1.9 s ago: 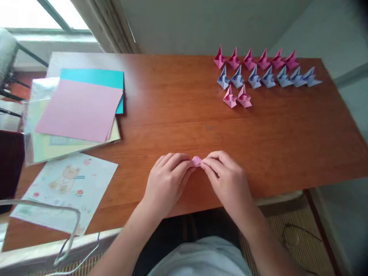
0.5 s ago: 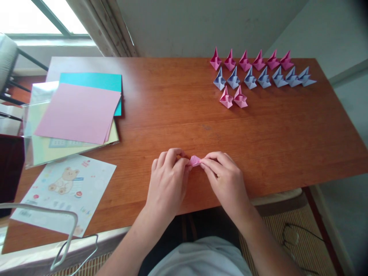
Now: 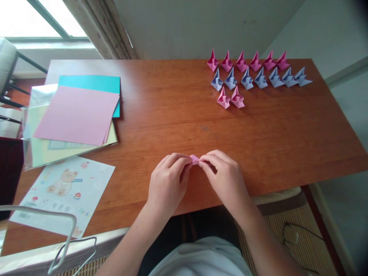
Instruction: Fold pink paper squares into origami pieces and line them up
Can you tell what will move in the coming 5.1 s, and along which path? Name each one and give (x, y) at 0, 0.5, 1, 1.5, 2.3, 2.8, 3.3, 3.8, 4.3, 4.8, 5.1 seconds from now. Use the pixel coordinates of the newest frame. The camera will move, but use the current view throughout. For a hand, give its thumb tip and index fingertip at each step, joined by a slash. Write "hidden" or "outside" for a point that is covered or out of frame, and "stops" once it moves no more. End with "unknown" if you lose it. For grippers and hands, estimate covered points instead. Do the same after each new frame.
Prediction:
left hand: (189, 163)/(193, 163) (188, 162)/(192, 162) (190, 165)/(193, 160) (196, 173)/(198, 167) (199, 168)/(198, 166) (196, 165)/(197, 162) (195, 164)/(197, 163) (197, 167)/(199, 167) (198, 167)/(200, 169) (197, 165)/(198, 166) (195, 164)/(195, 165)
right hand: (201, 161)/(198, 165) (200, 161)/(198, 162) (198, 166)/(193, 158) (195, 167)/(199, 168) (198, 166)/(196, 161) (194, 168)/(191, 167) (195, 168)/(193, 174) (196, 160)/(193, 163) (196, 159)/(196, 167) (196, 155)/(195, 165) (193, 163)/(196, 174)

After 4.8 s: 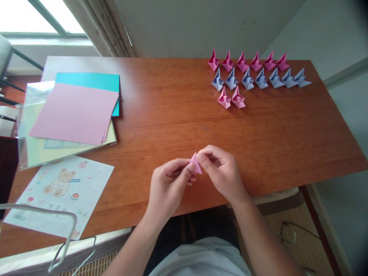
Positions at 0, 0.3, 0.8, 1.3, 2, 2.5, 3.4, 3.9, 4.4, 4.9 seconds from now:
left hand: (198, 166)/(198, 167) (196, 164)/(196, 166) (198, 164)/(195, 171) (200, 167)/(195, 174) (197, 167)/(196, 173) (197, 173)/(195, 174) (191, 170)/(194, 167) (188, 169)/(192, 166) (187, 167)/(192, 165) (182, 167)/(188, 168)
right hand: (197, 155)/(196, 165) (194, 163)/(197, 174) (195, 163)/(199, 177) (195, 162)/(197, 172) (195, 167)/(196, 170) (197, 169)/(195, 171) (203, 168)/(199, 168) (201, 166)/(196, 167) (198, 167)/(193, 165) (201, 168)/(195, 169)

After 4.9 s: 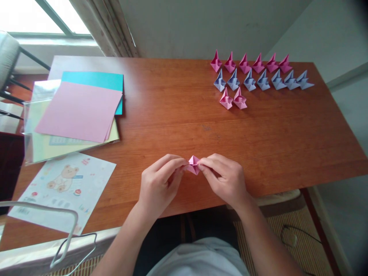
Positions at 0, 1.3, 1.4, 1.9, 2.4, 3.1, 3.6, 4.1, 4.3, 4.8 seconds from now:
light pink origami boat: (193, 165) (197, 170) (194, 170) (192, 169) (194, 169) (194, 169) (192, 165) (199, 165) (199, 164) (268, 109)
left hand: (183, 166)/(189, 167) (174, 172)/(180, 175) (176, 172)/(182, 175) (174, 171)/(180, 174) (185, 175)/(185, 172) (177, 173)/(180, 175) (179, 169)/(189, 162) (179, 170)/(186, 162) (178, 169)/(184, 162) (177, 168)/(184, 162)
right hand: (202, 167)/(196, 169) (217, 170)/(216, 175) (213, 171)/(211, 174) (212, 169)/(211, 174) (207, 169)/(205, 165) (211, 170)/(208, 172) (207, 168)/(198, 163) (213, 170)/(210, 160) (215, 168)/(213, 165) (274, 121)/(272, 121)

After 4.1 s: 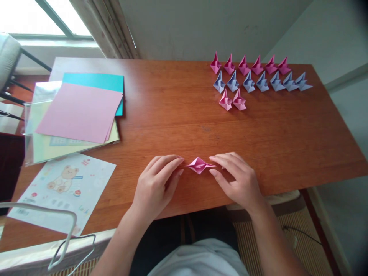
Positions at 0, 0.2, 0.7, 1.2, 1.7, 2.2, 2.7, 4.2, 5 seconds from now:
light pink origami boat: (198, 166) (198, 165) (267, 110) (255, 102) stops
pink paper square: (79, 112) (79, 112) (79, 112) (79, 112) (79, 112) (79, 112) (79, 112) (75, 108) (192, 161)
left hand: (179, 170)/(186, 163) (178, 170)/(184, 163) (177, 168)/(184, 163) (178, 166)/(184, 163) (177, 167)/(184, 164) (174, 168)/(182, 164) (118, 128)/(99, 113) (86, 122)/(79, 124) (180, 191)/(185, 189)
right hand: (213, 171)/(209, 161) (215, 169)/(212, 165) (273, 122)/(271, 122) (262, 110)/(260, 112) (261, 111)/(261, 113) (231, 139)/(230, 144) (214, 151)/(215, 157) (214, 151)/(215, 157) (222, 180)/(215, 179)

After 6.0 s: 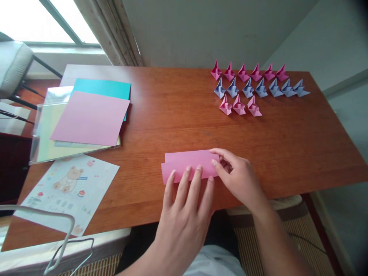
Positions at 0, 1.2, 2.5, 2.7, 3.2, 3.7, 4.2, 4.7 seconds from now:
pink paper square: (190, 166) (193, 165) (199, 169) (197, 170) (194, 168) stops
left hand: (210, 208)/(212, 180) (213, 198)/(208, 173) (186, 172)/(177, 167) (186, 172)/(179, 169) (177, 165)/(175, 165) (176, 163)/(174, 164) stops
right hand: (214, 160)/(208, 153) (216, 157)/(215, 157) (226, 154)/(226, 154) (225, 157)/(226, 155) (213, 163)/(216, 161) (217, 160)/(217, 160) stops

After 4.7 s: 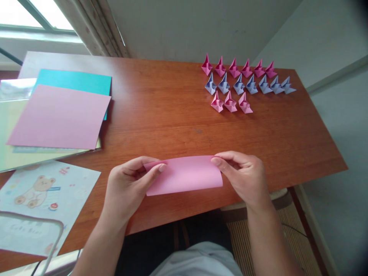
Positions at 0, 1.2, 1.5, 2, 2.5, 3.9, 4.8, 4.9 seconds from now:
pink paper square: (184, 175) (188, 174) (190, 175) (189, 175) (188, 175) (180, 166) stops
left hand: (165, 166)/(163, 168) (167, 166)/(165, 169) (167, 167)/(164, 171) (167, 167)/(165, 171) (166, 168)/(164, 171) (157, 159)/(159, 162) (165, 166)/(174, 168) (166, 167)/(173, 169)
right hand: (211, 160)/(210, 162) (214, 159)/(214, 161) (215, 159)/(214, 161) (215, 160)/(214, 162) (215, 160)/(214, 162) (199, 153)/(200, 157) (190, 160)/(186, 164) (188, 161)/(185, 165)

